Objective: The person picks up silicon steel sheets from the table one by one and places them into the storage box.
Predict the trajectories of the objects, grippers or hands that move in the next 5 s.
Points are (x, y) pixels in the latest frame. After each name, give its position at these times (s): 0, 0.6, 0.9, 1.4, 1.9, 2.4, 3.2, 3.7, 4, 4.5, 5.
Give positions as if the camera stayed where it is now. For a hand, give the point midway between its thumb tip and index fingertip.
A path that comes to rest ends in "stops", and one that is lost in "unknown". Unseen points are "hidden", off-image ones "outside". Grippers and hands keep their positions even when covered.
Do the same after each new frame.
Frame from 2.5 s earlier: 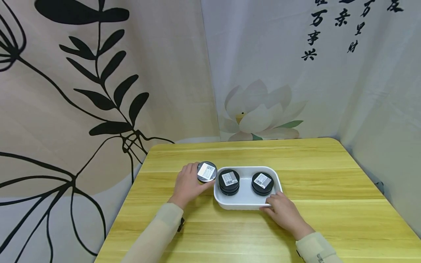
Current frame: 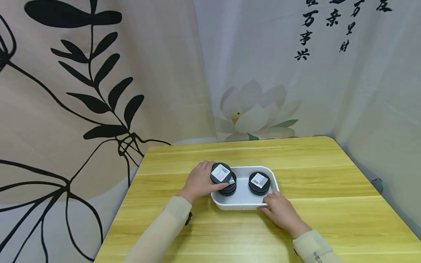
black round disc with barcode label: (221, 173) (224, 173) (227, 172) (230, 173) (234, 173) (238, 173) (244, 172) (246, 173) (249, 173) (253, 173) (256, 173)
left hand: (216, 174) (219, 173) (222, 172) (226, 173) (229, 174) (233, 173) (240, 172) (242, 173) (245, 173) (249, 173) (252, 174)

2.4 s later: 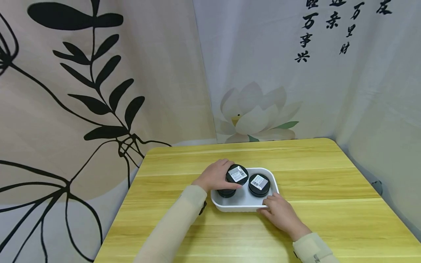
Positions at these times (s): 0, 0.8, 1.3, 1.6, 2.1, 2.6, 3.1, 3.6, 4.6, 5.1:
black round disc with barcode label: (237, 175) (244, 174) (246, 175) (249, 174) (253, 175) (256, 175) (256, 177) (257, 179) (260, 180) (261, 180)
left hand: (233, 175) (240, 174) (242, 175) (245, 175) (249, 175) (252, 175) (252, 177) (252, 179) stops

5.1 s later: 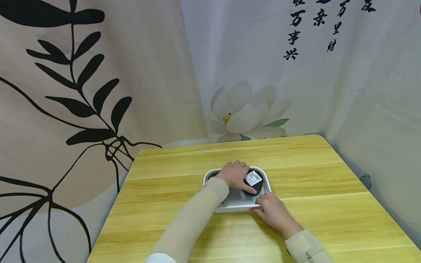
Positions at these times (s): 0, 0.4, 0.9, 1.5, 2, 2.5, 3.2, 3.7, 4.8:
left hand: (247, 180) (246, 179) (241, 172) (231, 176) (226, 181) (223, 183) (217, 193) (220, 199) (219, 198)
right hand: (248, 208) (249, 209) (248, 209) (248, 210) (248, 211) (248, 210) (248, 210) (246, 209) (246, 198)

